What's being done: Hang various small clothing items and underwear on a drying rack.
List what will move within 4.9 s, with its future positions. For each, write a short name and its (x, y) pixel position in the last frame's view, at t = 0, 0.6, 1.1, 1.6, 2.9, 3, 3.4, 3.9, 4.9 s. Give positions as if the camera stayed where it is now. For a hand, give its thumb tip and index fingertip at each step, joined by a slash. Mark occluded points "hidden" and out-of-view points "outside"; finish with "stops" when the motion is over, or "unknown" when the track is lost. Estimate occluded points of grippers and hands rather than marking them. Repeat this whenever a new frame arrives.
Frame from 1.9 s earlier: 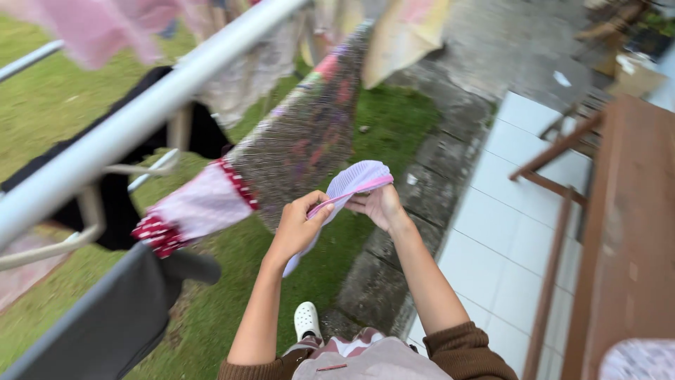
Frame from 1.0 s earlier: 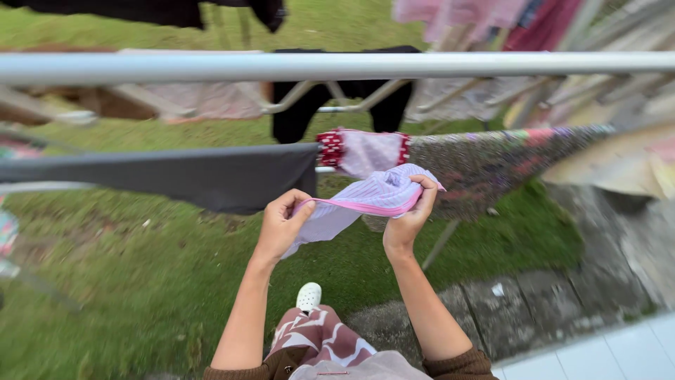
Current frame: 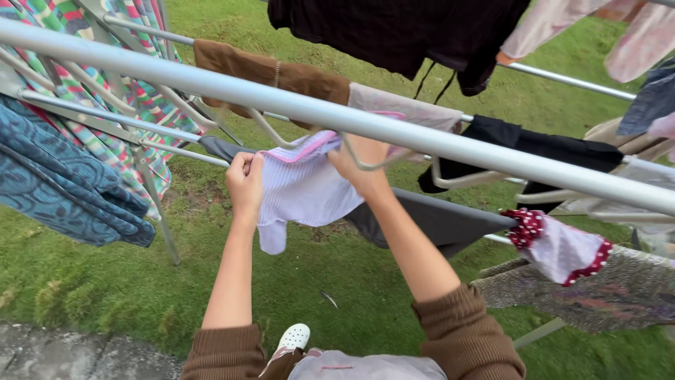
lavender striped garment with pink trim: (308, 185) (305, 192) (304, 189) (304, 204) hidden hidden hidden hidden hidden
left hand: (259, 155)/(259, 165) (264, 161)/(262, 160) (231, 143)/(228, 144) (230, 154)/(226, 158) outside outside outside outside outside
right hand: (330, 142)/(342, 121) (357, 169)/(361, 169) (377, 165)/(377, 163) (366, 171)/(373, 171) outside outside outside outside outside

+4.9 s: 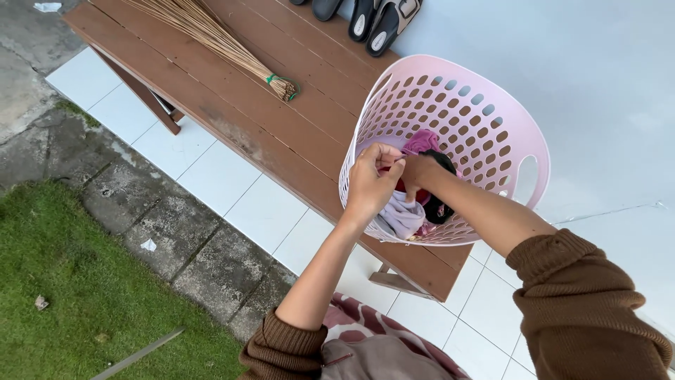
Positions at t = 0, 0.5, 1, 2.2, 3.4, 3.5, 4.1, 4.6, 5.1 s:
dark red garment: (406, 184) (395, 133) (381, 208) outside outside outside outside outside outside
left hand: (401, 162)/(396, 155) (389, 166)/(387, 162) (366, 220)/(358, 190) outside outside outside outside outside outside
right hand: (415, 203)/(396, 184) (428, 121)/(414, 99) (414, 204)/(401, 170) outside outside outside outside outside outside

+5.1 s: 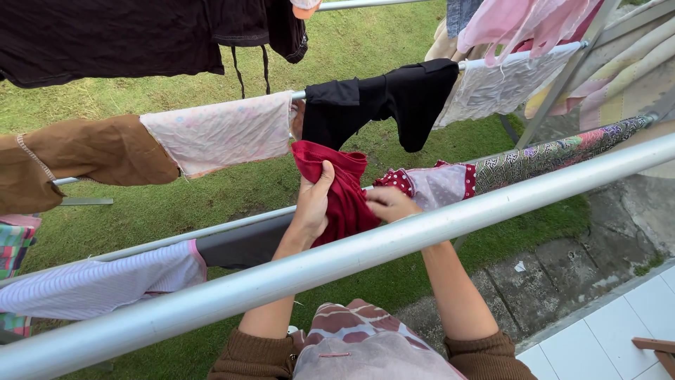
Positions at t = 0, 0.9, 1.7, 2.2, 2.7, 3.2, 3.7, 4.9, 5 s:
dark red garment: (337, 190) (332, 162) (312, 145) (347, 139) (378, 63) outside outside outside outside
left hand: (326, 163)/(332, 157) (293, 141)/(314, 143) (275, 102)/(283, 95) (371, 126)/(369, 81) (296, 21)/(287, 16) outside outside outside outside
right hand: (364, 206)/(356, 206) (339, 202)/(339, 196) (346, 202)/(342, 168) (376, 110)/(379, 98) (466, 18)/(477, 9) outside outside outside outside

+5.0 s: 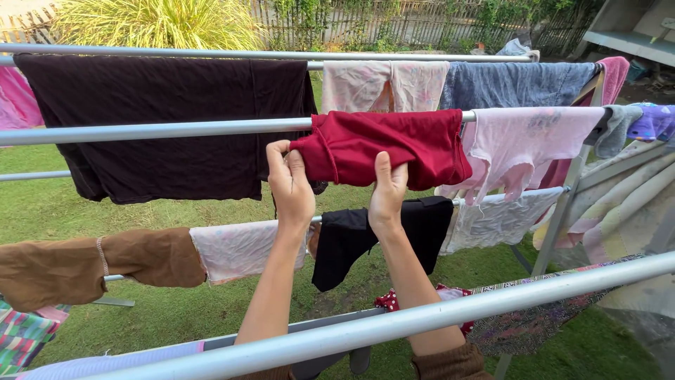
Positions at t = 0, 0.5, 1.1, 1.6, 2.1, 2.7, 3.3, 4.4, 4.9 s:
left hand: (291, 148)/(294, 148) (312, 139)/(289, 140) (310, 117)/(300, 117) (318, 124)/(305, 121) (373, 216)/(372, 212) outside outside unknown
right hand: (388, 155)/(387, 143) (428, 150)/(426, 163) (468, 106)/(465, 104) (456, 108)/(459, 108) (490, 201)/(486, 198) outside unknown

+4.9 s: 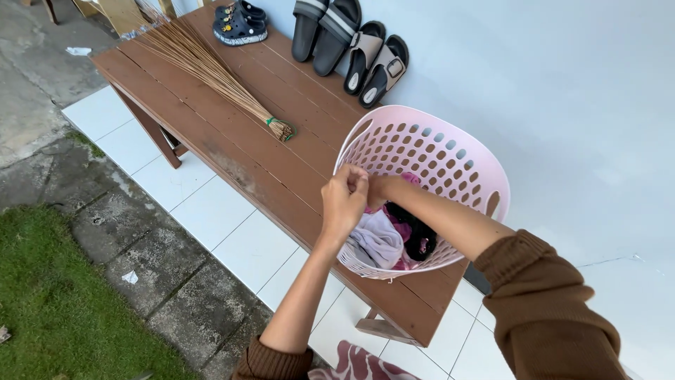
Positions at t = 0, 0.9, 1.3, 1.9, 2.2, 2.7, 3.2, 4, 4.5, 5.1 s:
pink and white garment: (392, 195) (384, 208) (396, 170) (331, 271) outside outside outside outside outside outside
left hand: (361, 177)/(363, 176) (364, 179)/(366, 178) (386, 194)/(355, 157) (224, 212)/(227, 197) (178, 358)/(135, 338) outside outside outside outside outside
right hand: (373, 211)/(362, 202) (384, 197)/(375, 185) (392, 146)/(372, 133) (372, 152)/(338, 141) (272, 231)/(243, 221) outside outside outside outside outside

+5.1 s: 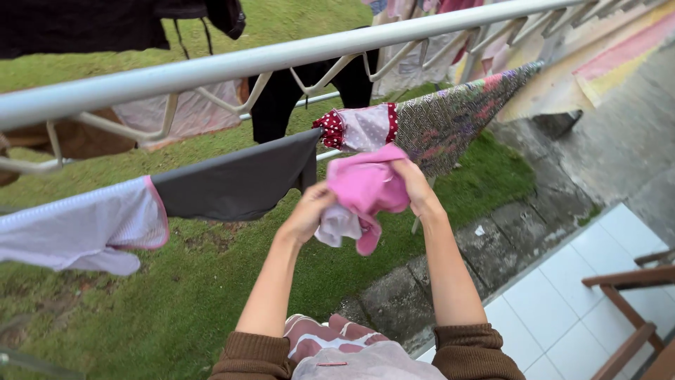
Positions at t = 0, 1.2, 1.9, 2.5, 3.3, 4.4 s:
pink and white garment: (361, 192) (190, 261) (3, 297) outside outside outside
left hand: (343, 200)/(352, 198) (173, 251)/(179, 232) outside outside outside outside
right hand: (399, 153)/(385, 156) (199, 241)/(206, 223) (17, 259)/(21, 243) outside outside (34, 202)/(46, 187)

